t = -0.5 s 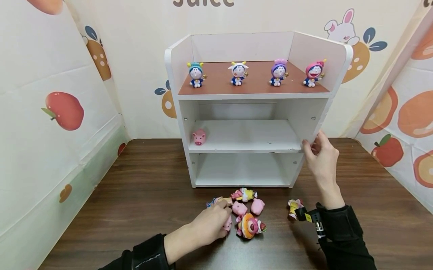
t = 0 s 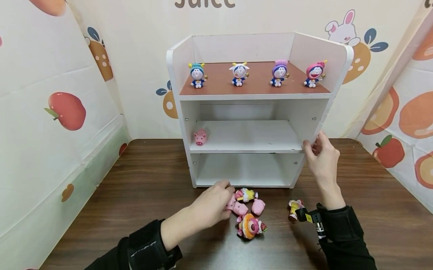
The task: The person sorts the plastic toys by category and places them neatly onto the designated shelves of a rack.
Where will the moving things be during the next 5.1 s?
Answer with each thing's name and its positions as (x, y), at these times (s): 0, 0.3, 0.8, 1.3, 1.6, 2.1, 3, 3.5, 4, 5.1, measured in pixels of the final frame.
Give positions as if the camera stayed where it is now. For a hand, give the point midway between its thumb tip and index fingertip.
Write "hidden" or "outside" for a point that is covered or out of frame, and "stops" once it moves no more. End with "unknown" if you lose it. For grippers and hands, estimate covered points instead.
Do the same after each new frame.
small pink pig toy: (231, 202) (233, 181) (235, 152) (233, 140) (232, 137) stops
left hand: (230, 206) (234, 187) (232, 159) (231, 145) (230, 141) (233, 141) (229, 129) (187, 129) (183, 133) (189, 139)

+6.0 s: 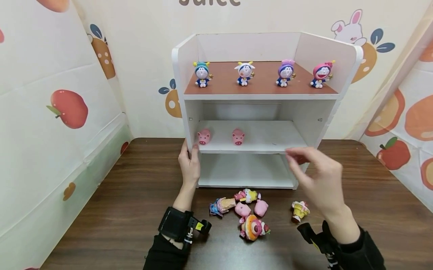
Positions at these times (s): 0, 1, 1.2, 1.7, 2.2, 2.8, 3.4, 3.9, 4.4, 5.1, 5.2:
small pink pig toy: (261, 208) (261, 208) (260, 210) (261, 207) (266, 204) (270, 207) (270, 208) (273, 196) (282, 173) (277, 144) (276, 142)
right hand: (289, 155) (262, 211) (262, 211) (268, 207) (270, 210) (268, 209) (268, 211) (272, 199) (281, 176) (274, 147) (274, 146)

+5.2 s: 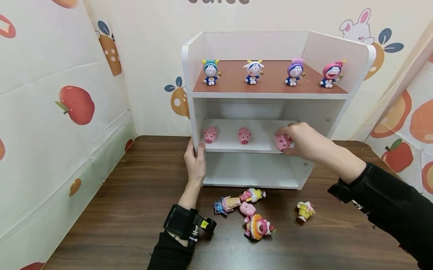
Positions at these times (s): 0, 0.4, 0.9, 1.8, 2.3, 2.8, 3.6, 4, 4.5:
right hand: (281, 145) (280, 140) (277, 139) (278, 146) (264, 180) (252, 202) (247, 211) (247, 210) (257, 211)

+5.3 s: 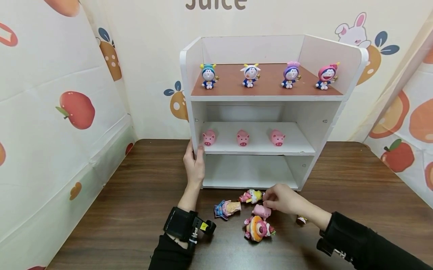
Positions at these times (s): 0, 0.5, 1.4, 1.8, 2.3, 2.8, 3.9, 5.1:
small pink pig toy: (262, 211) (262, 211) (263, 212) (265, 213) (266, 213) (266, 214) (286, 195) (303, 144)
right hand: (265, 207) (262, 214) (264, 214) (267, 215) (265, 212) (265, 218) (285, 200) (303, 147)

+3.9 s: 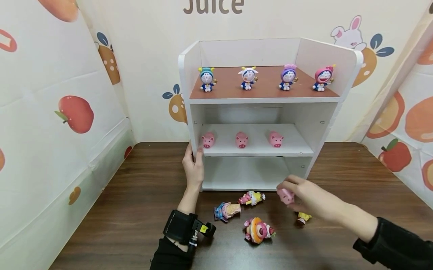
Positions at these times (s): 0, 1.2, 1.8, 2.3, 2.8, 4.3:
small pink pig toy: (286, 196) (301, 145) (299, 140) (296, 138) (298, 138) (300, 137)
right hand: (285, 201) (301, 148) (302, 144) (300, 138) (302, 142) (309, 206)

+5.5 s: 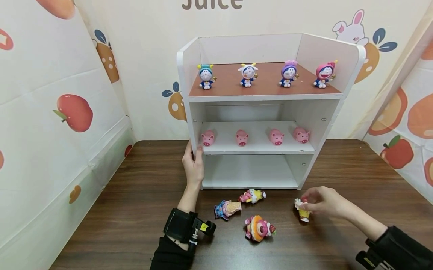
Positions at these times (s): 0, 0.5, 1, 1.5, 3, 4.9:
yellow and white figurine with pink face: (302, 210) (298, 202) (298, 203) (298, 202) (292, 186) (286, 171)
right hand: (303, 208) (297, 204) (299, 208) (297, 204) (291, 190) (286, 172)

